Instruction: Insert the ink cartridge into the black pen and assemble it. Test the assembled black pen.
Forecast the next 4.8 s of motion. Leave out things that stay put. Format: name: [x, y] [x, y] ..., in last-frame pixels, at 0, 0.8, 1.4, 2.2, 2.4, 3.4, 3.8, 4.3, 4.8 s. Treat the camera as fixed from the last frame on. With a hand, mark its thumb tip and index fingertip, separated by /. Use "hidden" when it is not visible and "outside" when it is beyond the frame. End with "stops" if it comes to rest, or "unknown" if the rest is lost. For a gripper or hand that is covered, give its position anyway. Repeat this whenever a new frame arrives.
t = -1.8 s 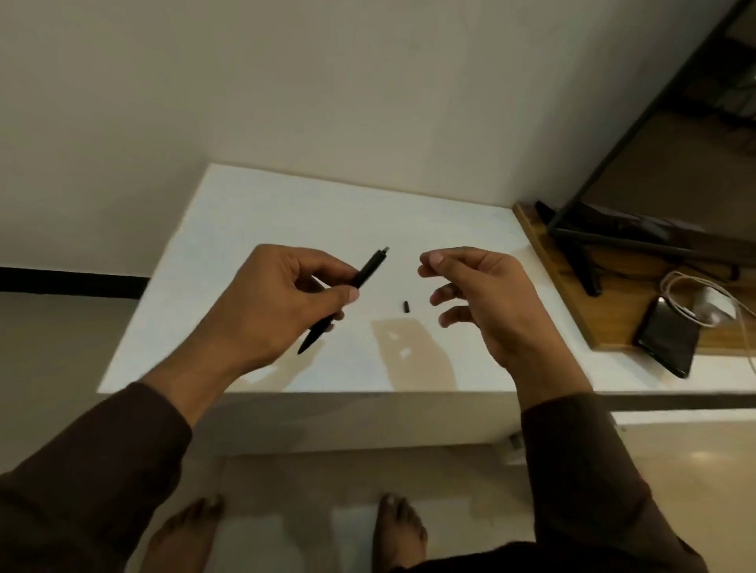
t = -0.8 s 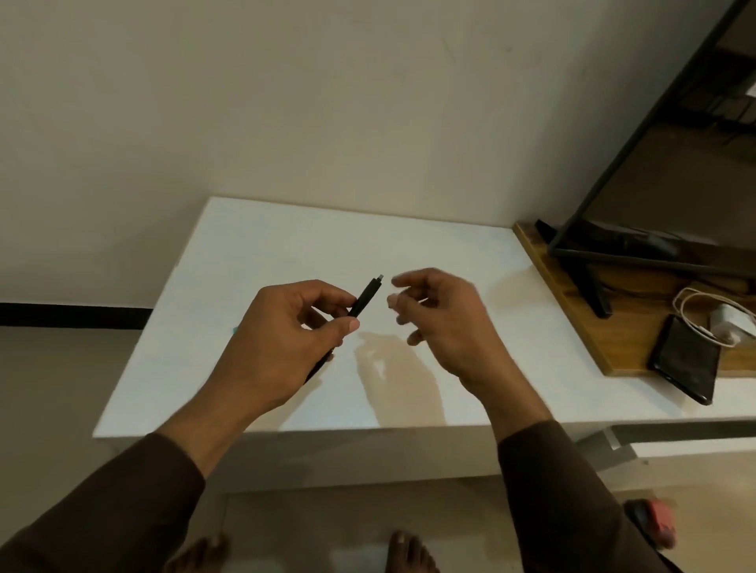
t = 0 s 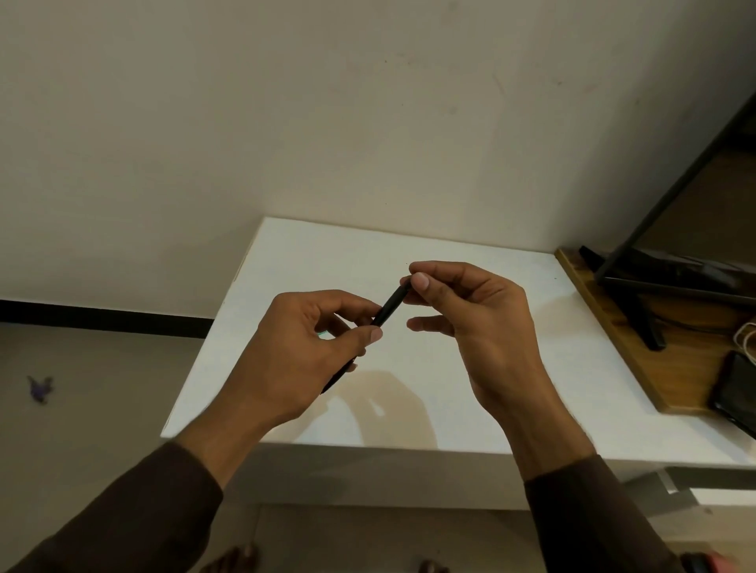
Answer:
black pen: [365, 337] [364, 333] [371, 336] [386, 317] [444, 306] [467, 311] [475, 310] [490, 303] [503, 301]
small black pen end cap: [409, 282] [412, 282] [417, 283] [437, 267] hidden hidden hidden hidden hidden
left hand: [374, 327]/[379, 315] [370, 325]/[383, 311] [374, 325]/[387, 311] [370, 313]/[374, 298] [344, 287]/[353, 295] [302, 265]/[362, 293] [303, 270]/[359, 293] [319, 276]/[371, 302] [376, 313]/[427, 361]
right hand: [421, 279]/[415, 269] [424, 278]/[411, 273] [418, 275]/[394, 289] [416, 273]/[394, 285] [471, 242]/[447, 264] [522, 263]/[507, 300] [532, 262]/[514, 300] [552, 257]/[528, 296] [569, 254]/[543, 294]

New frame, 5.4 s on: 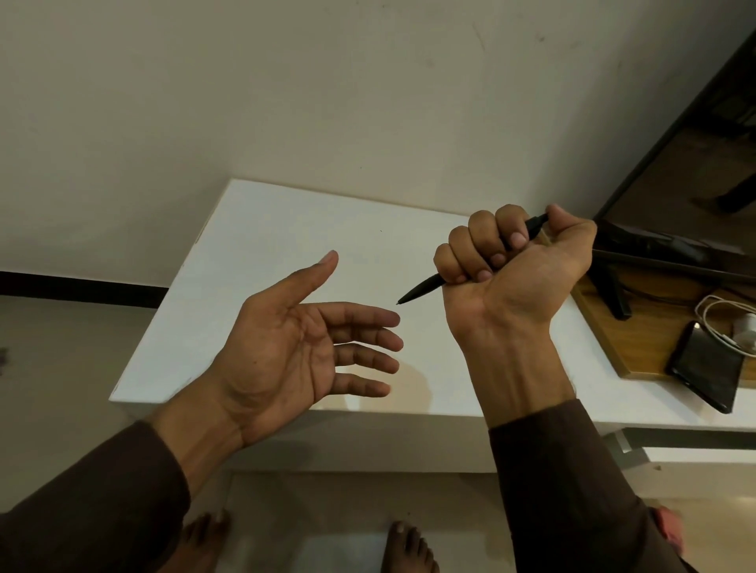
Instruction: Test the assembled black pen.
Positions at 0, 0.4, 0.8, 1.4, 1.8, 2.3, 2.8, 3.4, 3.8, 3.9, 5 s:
right hand: [539, 210]/[512, 251] [546, 209]/[516, 251] [542, 209]/[516, 251] [545, 206]/[514, 249] [543, 207]/[515, 250] [546, 208]/[516, 249] [548, 206]/[521, 249] [551, 207]/[524, 249] [555, 204]/[524, 248] stops

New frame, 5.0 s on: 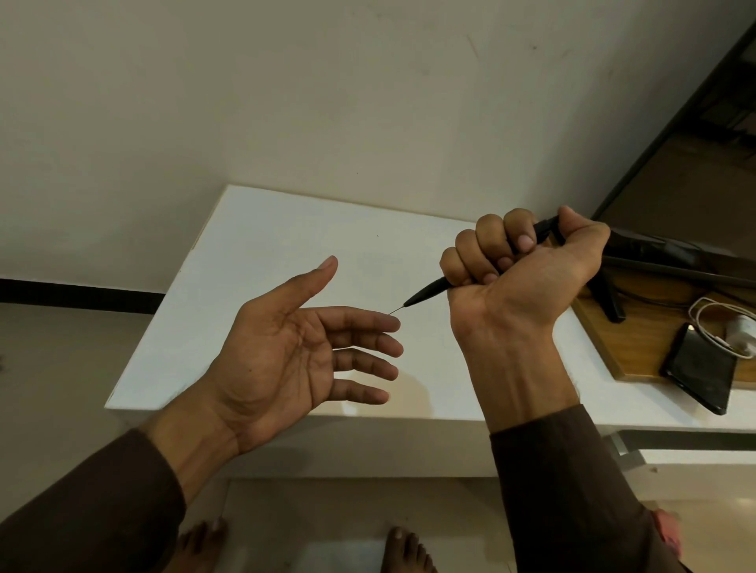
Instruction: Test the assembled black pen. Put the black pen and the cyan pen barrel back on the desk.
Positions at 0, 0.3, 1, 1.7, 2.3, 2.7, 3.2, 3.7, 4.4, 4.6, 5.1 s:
black pen: [481, 262] [481, 262] [465, 264] [452, 252] [406, 299] [382, 326] [378, 334] [373, 335] stops
cyan translucent pen barrel: hidden hidden hidden [274, 303] [274, 303] [274, 303] [274, 303] [274, 303] [269, 313] [290, 319] [328, 319]
left hand: [337, 269]/[402, 335] [337, 268]/[402, 334] [336, 264]/[405, 333] [354, 294]/[371, 318] [318, 313]/[298, 268] [313, 328]/[282, 271] [314, 330]/[275, 282] [314, 331]/[277, 285] [277, 312]/[266, 316] [301, 314]/[285, 322] [335, 315]/[320, 326]
right hand: [551, 210]/[522, 253] [548, 211]/[521, 252] [529, 211]/[506, 253] [485, 217]/[466, 202] [415, 278]/[390, 270] [377, 304]/[381, 309] [375, 311]/[382, 321] [367, 312]/[377, 327] [387, 296]/[394, 312] [375, 319]/[404, 345] [369, 312]/[376, 333]

